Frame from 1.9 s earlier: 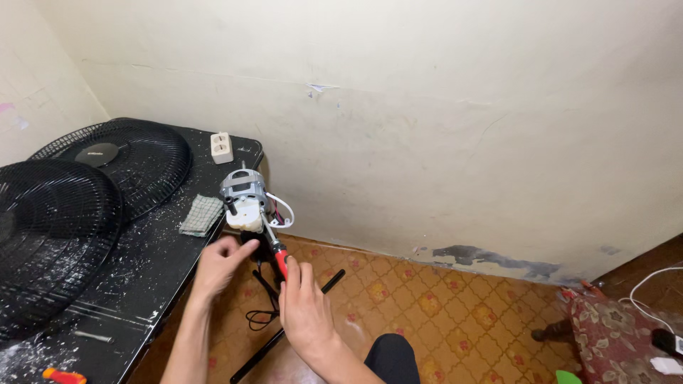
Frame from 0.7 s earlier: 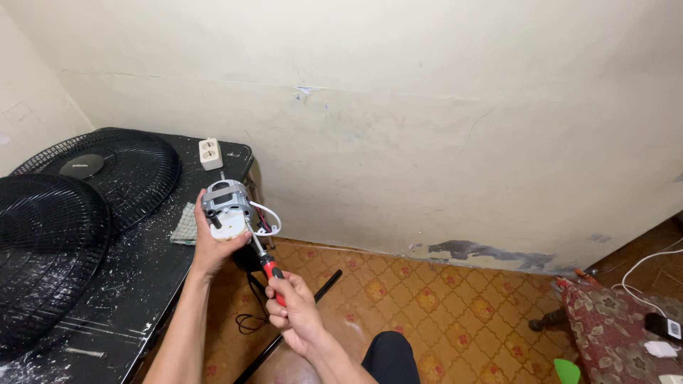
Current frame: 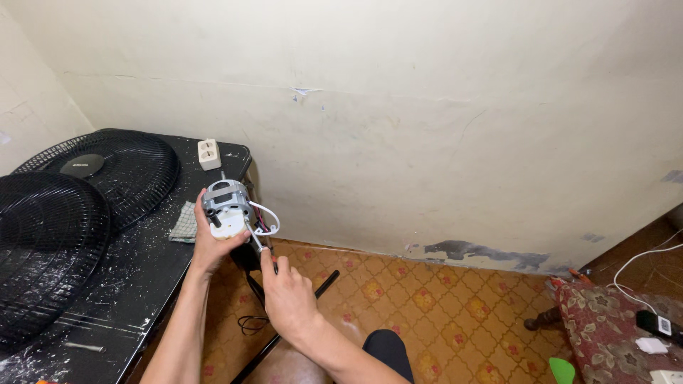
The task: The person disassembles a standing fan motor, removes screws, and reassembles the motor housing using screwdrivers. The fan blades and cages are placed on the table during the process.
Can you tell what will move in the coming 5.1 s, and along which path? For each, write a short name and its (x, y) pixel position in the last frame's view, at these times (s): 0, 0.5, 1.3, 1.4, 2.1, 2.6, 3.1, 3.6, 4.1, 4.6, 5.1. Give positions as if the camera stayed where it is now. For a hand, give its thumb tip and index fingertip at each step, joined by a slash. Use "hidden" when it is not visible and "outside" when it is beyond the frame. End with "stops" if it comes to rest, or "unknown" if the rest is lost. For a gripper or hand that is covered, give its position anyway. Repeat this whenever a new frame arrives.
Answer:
red and black screwdriver: (263, 252) (266, 262) (271, 211) (266, 201) (244, 201) (246, 202) (250, 204) (253, 203) (253, 206) (285, 209) (262, 290)
fan motor on black stand: (227, 208) (223, 209) (223, 216) (225, 219) (211, 226) (214, 227) (218, 226) (222, 227) (223, 227) (223, 223) (226, 220)
left hand: (249, 234)/(205, 190) (245, 235)/(200, 192) (242, 243)/(193, 233) (247, 254)/(228, 251) (237, 248)/(233, 242) (230, 242)/(235, 240) (233, 241)/(239, 240) (243, 257)/(239, 245) (243, 268)/(244, 254) (225, 266)/(199, 192) (226, 255)/(229, 197)
right hand: (275, 284)/(269, 252) (274, 256)/(267, 266) (256, 224)/(261, 208) (245, 215)/(246, 186) (224, 215)/(227, 196) (226, 217)/(228, 198) (231, 217)/(232, 200) (234, 217)/(234, 199) (234, 215)/(233, 200) (285, 214)/(279, 213) (259, 265)/(249, 275)

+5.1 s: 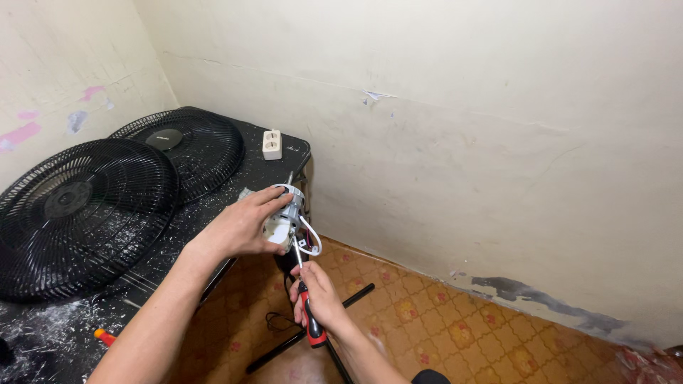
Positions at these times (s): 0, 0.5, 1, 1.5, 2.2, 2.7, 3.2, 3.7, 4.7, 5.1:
red and black screwdriver: (304, 292) (299, 291) (298, 291) (299, 286) (287, 284) (283, 280) (284, 280) (284, 278) (292, 276) (298, 271)
left hand: (278, 251)/(291, 194) (280, 250)/(289, 195) (279, 250)/(288, 192) (278, 250)/(286, 192) (273, 308)/(296, 324) (273, 298)/(298, 310) (277, 300)/(288, 303) (271, 292)/(296, 296) (275, 290)/(304, 294) (290, 283)/(311, 287)
right hand: (306, 267)/(295, 274) (300, 264)/(287, 272) (300, 264)/(287, 270) (300, 262)/(287, 268) (291, 253)/(278, 256) (280, 246)/(278, 254) (277, 254)/(281, 265) (284, 257)/(280, 266) (290, 260)/(284, 278) (294, 315)/(315, 275)

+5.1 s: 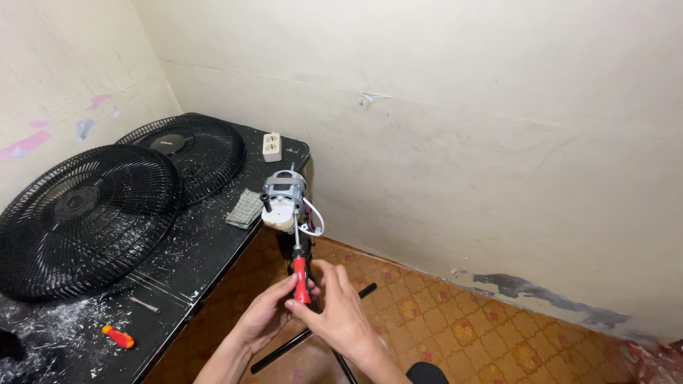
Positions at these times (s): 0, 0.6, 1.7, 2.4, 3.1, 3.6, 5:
red and black screwdriver: (299, 262) (311, 253) (295, 267) (307, 268) (301, 252) (307, 271) (250, 290)
fan motor on black stand: (283, 198) (283, 198) (280, 210) (286, 214) (285, 212) (285, 212) (275, 213)
left hand: (292, 274)/(312, 279) (271, 163)/(270, 161) (283, 177)/(287, 180) (289, 180)/(290, 181) (285, 181)/(288, 181) (284, 181)/(289, 182) (256, 308)/(248, 285)
right hand: (295, 303)/(316, 266) (303, 300)/(316, 259) (303, 283)/(301, 266) (304, 291)/(320, 273) (301, 288)/(309, 257) (315, 275)/(305, 260) (278, 275)/(291, 260)

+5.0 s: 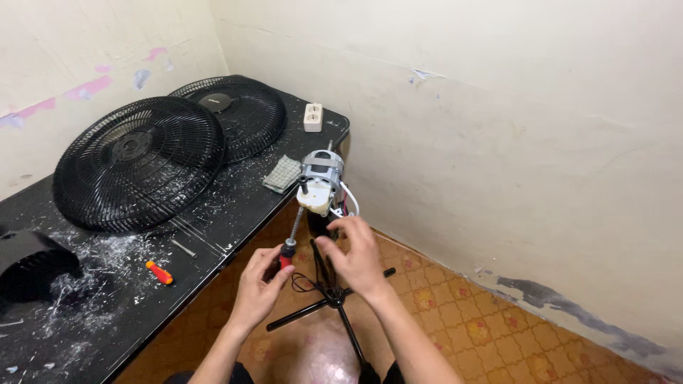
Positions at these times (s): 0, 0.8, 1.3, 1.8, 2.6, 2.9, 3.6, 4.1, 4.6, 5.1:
red and black screwdriver: (288, 250) (213, 214) stops
small orange and red screwdriver: (158, 271) (158, 271) (158, 271) (158, 271) (158, 271) (158, 271) (146, 256) (265, 230) (302, 215) (287, 231)
fan motor on black stand: (320, 180) (320, 180) (319, 178) (318, 178) (317, 179) (318, 181) (308, 186) (291, 188) (323, 182) (323, 181)
left hand: (291, 268)/(286, 245) (216, 223)/(207, 219) (244, 211)/(226, 194) (329, 199)/(299, 166) (314, 212)/(294, 180) (199, 234)/(197, 230) (154, 261)/(149, 264) (299, 244)/(265, 217) (332, 220)/(309, 206) (288, 237)/(288, 231)
right hand: (319, 240)/(332, 227) (340, 199)/(347, 189) (331, 198)/(333, 189) (331, 204)/(331, 192) (330, 198)/(344, 161) (328, 198)/(343, 159) (314, 205)/(336, 170) (296, 207)/(316, 170) (320, 201)/(346, 170) (323, 202)/(350, 171)

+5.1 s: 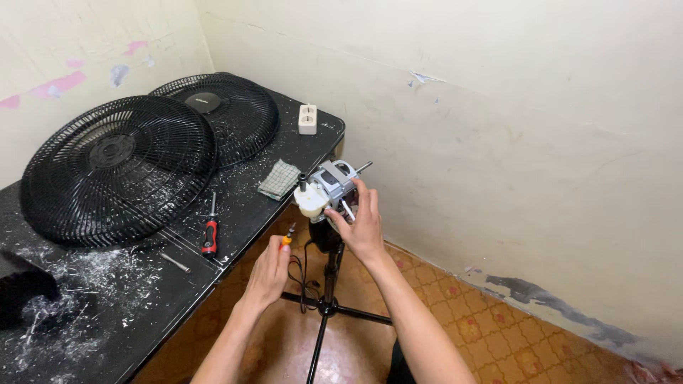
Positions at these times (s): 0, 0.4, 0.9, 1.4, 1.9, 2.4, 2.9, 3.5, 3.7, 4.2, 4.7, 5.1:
small orange and red screwdriver: (286, 240) (300, 238) (306, 233) (309, 233) (309, 234) (310, 229) (313, 222) (310, 224) (307, 225) (320, 245) (337, 274) (341, 272)
left hand: (287, 246)/(287, 240) (300, 244)/(302, 224) (307, 236)/(308, 222) (310, 237)/(311, 224) (309, 238)/(310, 224) (301, 228)/(306, 240) (314, 229)/(307, 227) (307, 230)/(299, 221) (303, 231)/(292, 217) (315, 225)/(301, 159) (325, 250)/(325, 218) (332, 237)/(320, 221)
right hand: (327, 211)/(355, 177) (330, 213)/(354, 177) (330, 211)/(353, 175) (330, 211)/(354, 176) (330, 212)/(355, 176) (331, 213)/(355, 177) (334, 210)/(359, 175) (319, 244)/(317, 239) (311, 228)/(303, 232) (321, 242)/(315, 243) (338, 274)/(331, 271) (342, 273)/(336, 270)

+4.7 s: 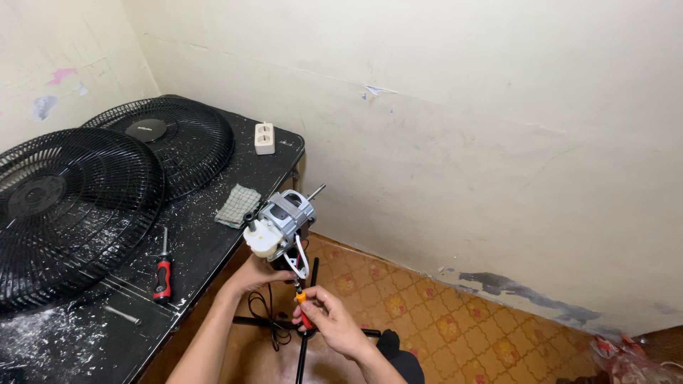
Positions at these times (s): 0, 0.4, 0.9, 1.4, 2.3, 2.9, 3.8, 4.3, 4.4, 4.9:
small orange and red screwdriver: (303, 304) (307, 300) (306, 272) (287, 282) (268, 281) (267, 278) (264, 277) (269, 280) (269, 277) (259, 257)
fan motor on black stand: (279, 223) (281, 220) (244, 218) (247, 233) (246, 231) (245, 233) stops
left hand: (291, 277)/(289, 243) (297, 263)/(283, 247) (277, 254)/(248, 242) (251, 283)/(224, 189) (252, 273)/(246, 206) (251, 274)/(244, 206) (252, 272)/(243, 207) (252, 274)/(241, 208) stops
right hand: (304, 304)/(298, 301) (309, 302)/(303, 298) (302, 274)/(303, 261) (284, 287)/(286, 264) (265, 287)/(267, 264) (266, 288)/(269, 263) (270, 275)/(264, 273) (264, 286)/(272, 267) (266, 288)/(273, 267) (259, 285)/(263, 263)

